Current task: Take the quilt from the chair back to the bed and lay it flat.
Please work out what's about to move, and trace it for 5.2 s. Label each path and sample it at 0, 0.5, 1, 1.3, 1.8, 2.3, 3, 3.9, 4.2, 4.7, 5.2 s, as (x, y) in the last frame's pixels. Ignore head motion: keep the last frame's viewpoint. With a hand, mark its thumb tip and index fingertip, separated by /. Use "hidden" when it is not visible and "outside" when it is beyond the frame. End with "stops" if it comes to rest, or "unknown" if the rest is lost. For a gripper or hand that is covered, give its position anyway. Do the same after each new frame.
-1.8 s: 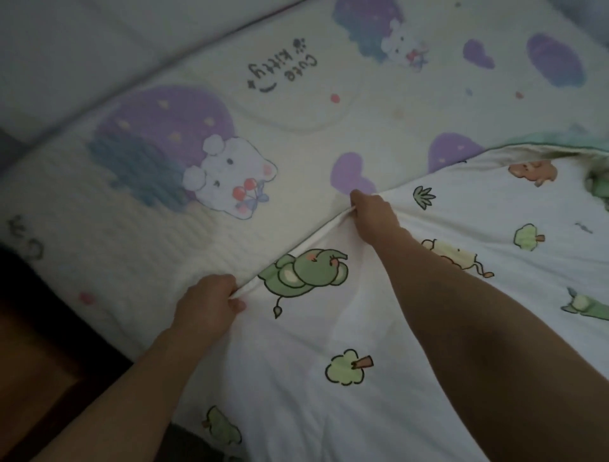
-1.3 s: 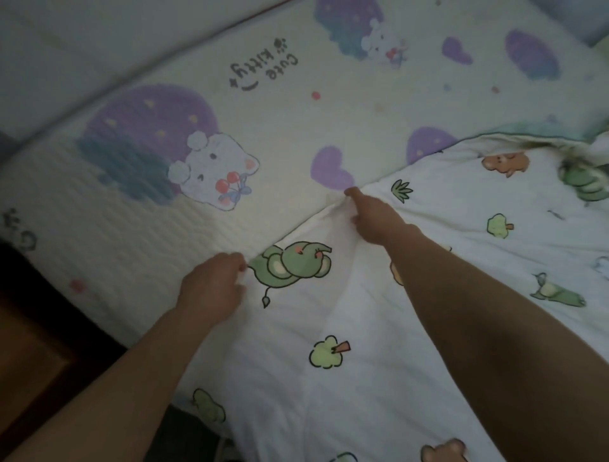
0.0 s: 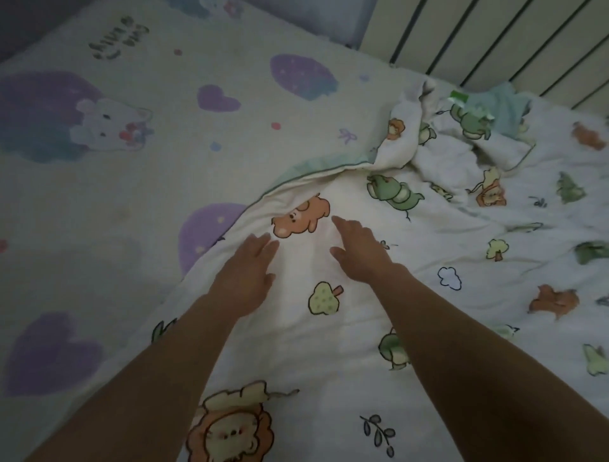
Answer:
white quilt with cartoon animal print: (428, 271) (349, 283) (386, 220) (393, 212) (412, 202) (395, 224) (356, 165) (333, 168) (330, 174) (333, 169) (366, 153)
left hand: (274, 269)/(274, 236) (269, 213)/(266, 194) (269, 211)/(266, 190) (270, 212)/(263, 193) (268, 210)/(264, 188) (282, 161)/(275, 159) (282, 136)/(277, 150) (276, 158)/(269, 133) (277, 158)/(269, 134) (276, 159)/(269, 135) (277, 147)/(269, 130)
right hand: (332, 245)/(336, 214) (288, 201)/(306, 177) (289, 200)/(307, 175) (288, 197)/(306, 172) (304, 191)/(303, 176) (387, 157)/(415, 147) (323, 31)/(325, 27) (281, 93)/(282, 82) (283, 94)/(284, 81) (280, 95)/(281, 83) (302, 85)/(297, 85)

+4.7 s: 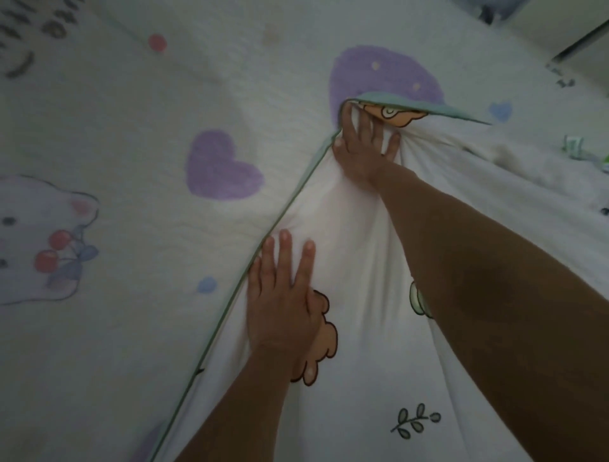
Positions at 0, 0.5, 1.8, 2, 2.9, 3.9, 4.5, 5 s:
white quilt with cartoon animal print: (400, 324) (458, 336) outside (604, 227) (563, 247) (533, 181) (524, 191) (524, 192)
left hand: (306, 294)/(303, 244) (311, 284)/(303, 243) (584, 68)/(551, 65) (522, 41)/(481, 34) (494, 178)/(471, 169) outside (503, 100)/(518, 43) (494, 105)/(510, 49)
right hand: (338, 138)/(345, 108) (384, 156)/(373, 140) outside outside (577, 157)/(573, 146) (539, 145)/(561, 113) (537, 146)/(557, 115) (536, 146)/(553, 117)

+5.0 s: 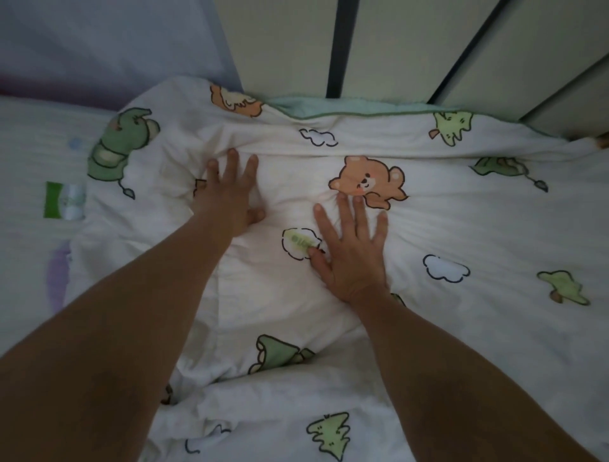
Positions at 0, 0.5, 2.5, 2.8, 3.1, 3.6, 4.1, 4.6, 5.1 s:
white quilt with cartoon animal print: (319, 300) (307, 280) (301, 272) (324, 285) (392, 302) (404, 282) (400, 277) (406, 316) (415, 325)
right hand: (313, 247)/(323, 206) (312, 244)/(321, 204) (360, 147)/(373, 148) (384, 155)/(396, 143) (489, 172)/(505, 147) (490, 151)/(514, 151) (501, 157)/(507, 163) (461, 228)/(482, 200) (440, 253)/(470, 223)

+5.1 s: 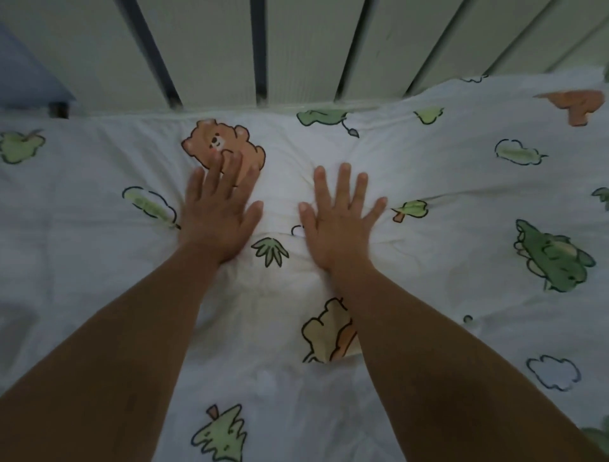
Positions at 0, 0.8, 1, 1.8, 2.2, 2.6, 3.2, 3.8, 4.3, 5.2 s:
white quilt with cartoon animal print: (304, 281) (301, 269) (299, 283) (262, 325) (240, 372) (248, 370) (260, 445) outside outside outside
left hand: (257, 199)/(250, 161) (256, 199)/(249, 160) (256, 199)/(249, 161) (243, 218)/(241, 184) (194, 367)/(189, 323) (195, 358)/(192, 318) (197, 380)/(193, 329) outside outside outside
right hand: (307, 202)/(325, 168) (309, 203)/(324, 168) (308, 225)/(321, 191) (280, 308)/(295, 269) (279, 307)/(294, 268) (278, 308)/(293, 267) outside/(248, 422) outside outside outside

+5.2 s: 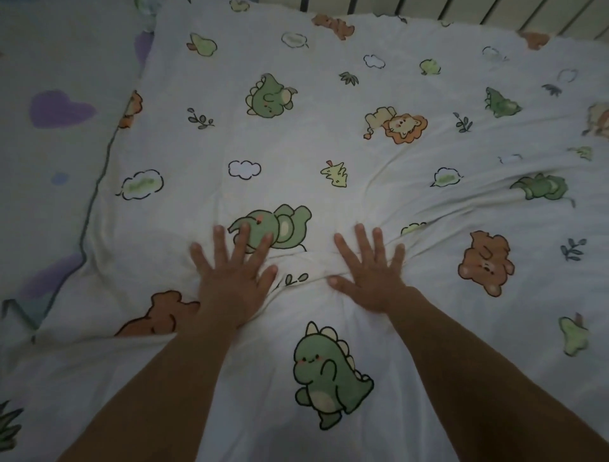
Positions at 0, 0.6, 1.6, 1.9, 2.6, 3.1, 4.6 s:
white quilt with cartoon animal print: (343, 248) (354, 235) (401, 433) outside outside outside outside
left hand: (273, 267)/(265, 234) (271, 267)/(265, 237) outside outside outside outside outside
right hand: (329, 277)/(338, 235) (326, 273)/(340, 235) outside outside outside outside outside

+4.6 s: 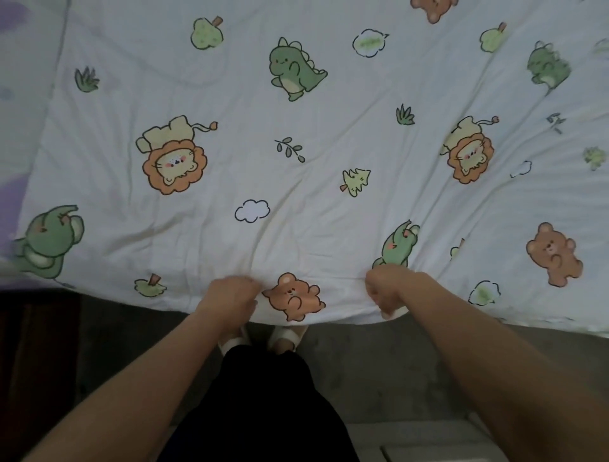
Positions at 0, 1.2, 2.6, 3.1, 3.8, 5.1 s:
white quilt with cartoon animal print: (333, 143) (367, 57) (367, 57) (367, 57) (367, 57) outside
left hand: (255, 296)/(254, 287) (323, 253)/(339, 233) outside outside outside outside
right hand: (389, 315)/(382, 299) (451, 275)/(456, 283) outside outside outside outside

